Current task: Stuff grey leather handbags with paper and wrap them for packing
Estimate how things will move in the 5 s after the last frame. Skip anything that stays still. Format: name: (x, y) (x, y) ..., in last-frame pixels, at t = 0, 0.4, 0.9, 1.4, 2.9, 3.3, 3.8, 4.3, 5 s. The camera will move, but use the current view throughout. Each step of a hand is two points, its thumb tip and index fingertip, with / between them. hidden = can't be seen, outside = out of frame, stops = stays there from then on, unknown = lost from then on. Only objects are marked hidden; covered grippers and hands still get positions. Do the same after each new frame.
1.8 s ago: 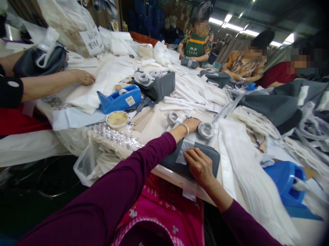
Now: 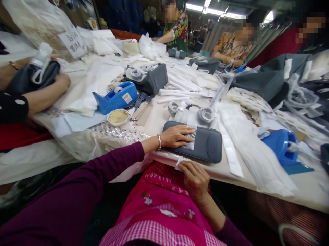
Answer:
translucent wrapping strip: (191, 139) (187, 136) (188, 136) (190, 129) (195, 134) (194, 135) (189, 136) (186, 140) (187, 141)
left hand: (187, 146)/(194, 142) (184, 146)/(193, 144) (179, 150)/(188, 148) (180, 152)/(188, 144) (180, 145)/(194, 147) (181, 146)/(195, 148) (181, 153)/(188, 151) stops
right hand: (185, 169)/(177, 168) (186, 148)/(182, 151) (188, 142)/(187, 145) (191, 141)/(189, 143) (326, 164)/(323, 163) (313, 180)/(309, 184) (200, 148)/(201, 154) (187, 139)/(188, 141) (186, 135)/(187, 132)

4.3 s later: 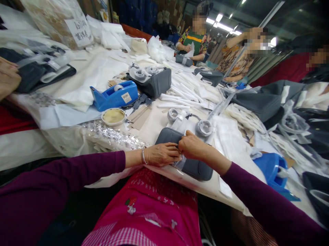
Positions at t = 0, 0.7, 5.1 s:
translucent wrapping strip: (181, 152) (182, 152) (174, 162)
left hand: (174, 164)/(182, 163) (174, 163)/(181, 162) (131, 90)/(136, 93)
right hand: (182, 150)/(183, 152) (182, 145)/(183, 142) unknown

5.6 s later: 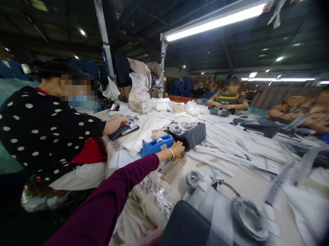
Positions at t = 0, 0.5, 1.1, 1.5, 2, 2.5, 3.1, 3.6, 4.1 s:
brown paper hang tag: (181, 156) (197, 136) (258, 179) outside outside (267, 178) (242, 191) (254, 188) (244, 185)
left hand: (181, 156)/(183, 153) (198, 134)/(194, 134) (247, 186)/(236, 181) (303, 207)/(280, 206) outside/(322, 220) (234, 194)/(237, 194) (233, 193)/(232, 189) (237, 187)/(236, 181) (235, 182)/(229, 173)

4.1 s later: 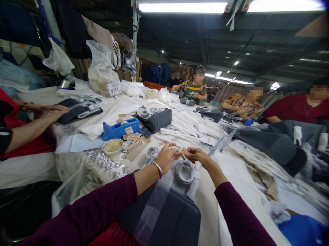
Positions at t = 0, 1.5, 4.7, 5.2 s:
grey leather handbag: (159, 213) (159, 213) (173, 196) (173, 194)
brown paper hang tag: (185, 153) (202, 161) stops
white foam sheet: hidden hidden (231, 224) (213, 217)
left hand: (178, 151)/(176, 145) (183, 154)/(186, 157) (200, 193)/(202, 187) (201, 193)/(202, 185)
right hand: (186, 154)/(189, 156) (204, 161)/(207, 163) (220, 191)/(223, 189) (202, 193)/(206, 190)

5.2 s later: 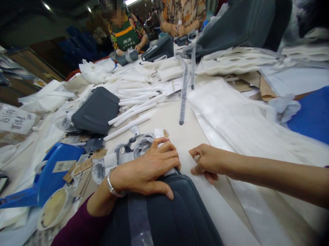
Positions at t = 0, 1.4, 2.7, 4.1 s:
grey leather handbag: (157, 215) (157, 220) (156, 227) (140, 167)
left hand: (182, 205)/(182, 177) (176, 223)/(179, 183) (186, 212)/(186, 184) unknown
right hand: (192, 175)/(193, 168) (196, 197)/(202, 195) (194, 188)/(196, 197) (60, 222)/(56, 229)

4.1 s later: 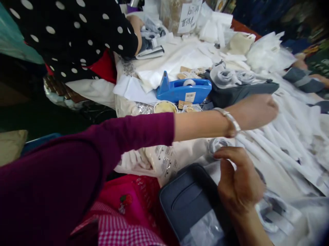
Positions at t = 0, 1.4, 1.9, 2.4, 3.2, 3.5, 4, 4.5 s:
grey leather handbag: (200, 208) (200, 208) (200, 208) (200, 208) (197, 200) (193, 189) (195, 190) (198, 208)
white foam sheet: hidden hidden hidden outside (175, 145) (178, 143) (167, 172) (170, 169)
right hand: (219, 158)/(214, 158) (184, 156)/(190, 162) unknown

